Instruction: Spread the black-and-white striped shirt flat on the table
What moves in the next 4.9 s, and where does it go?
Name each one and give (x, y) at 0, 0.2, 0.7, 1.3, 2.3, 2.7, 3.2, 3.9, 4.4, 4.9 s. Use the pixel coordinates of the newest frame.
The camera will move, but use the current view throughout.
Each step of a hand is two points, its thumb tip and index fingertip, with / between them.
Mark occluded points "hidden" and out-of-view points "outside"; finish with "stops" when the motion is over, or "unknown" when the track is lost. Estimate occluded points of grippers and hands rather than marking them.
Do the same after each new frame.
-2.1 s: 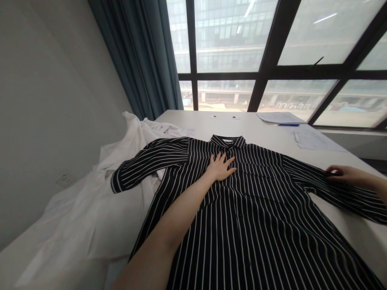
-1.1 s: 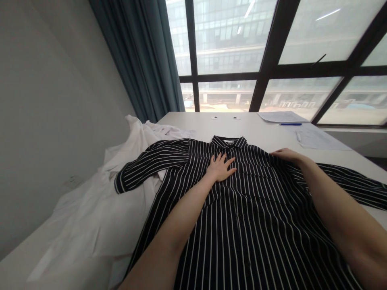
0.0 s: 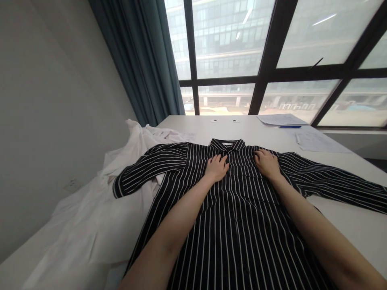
left hand: (227, 162)/(225, 155) (216, 156)/(211, 149) (213, 153)/(206, 151) (213, 151)/(212, 150) (221, 156)/(217, 152) (224, 158)/(217, 151) (224, 156)/(217, 150) (229, 160)/(230, 154) (229, 160)/(230, 154) unknown
right hand: (255, 156)/(253, 152) (252, 158)/(252, 152) (253, 158)/(257, 153) (254, 158)/(256, 153) (253, 158)/(253, 154) (254, 159)/(254, 154) (234, 168)/(233, 159) (232, 166)/(232, 158) (234, 212)/(223, 194) (243, 235)/(229, 222)

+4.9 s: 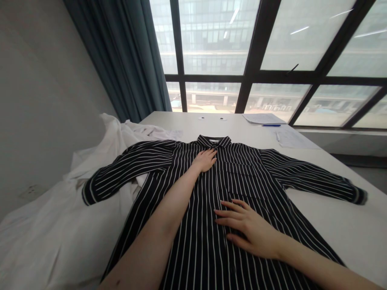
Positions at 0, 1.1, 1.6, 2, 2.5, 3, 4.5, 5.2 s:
right hand: (228, 233)/(215, 221) (233, 142)/(233, 140) unknown

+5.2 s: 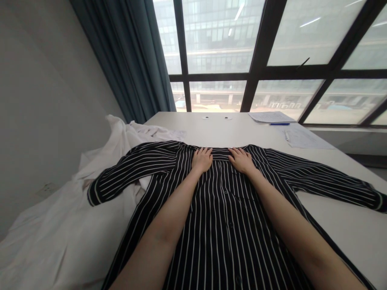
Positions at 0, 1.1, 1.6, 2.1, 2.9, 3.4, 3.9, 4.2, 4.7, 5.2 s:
left hand: (212, 155)/(213, 149) (213, 155)/(212, 149) (212, 155)/(213, 149) (202, 152)/(202, 148) (200, 152)/(203, 146) (199, 153)/(200, 147) (212, 155)/(215, 149) (214, 155)/(215, 150) (218, 157)/(215, 150) (217, 157)/(217, 150)
right hand: (229, 156)/(228, 149) (229, 156)/(230, 150) (229, 156)/(230, 150) (236, 151)/(235, 146) (238, 151)/(234, 147) (238, 152)/(237, 149) (231, 154)/(225, 150) (227, 157)/(224, 151) (227, 156)/(228, 149) (236, 153)/(232, 148)

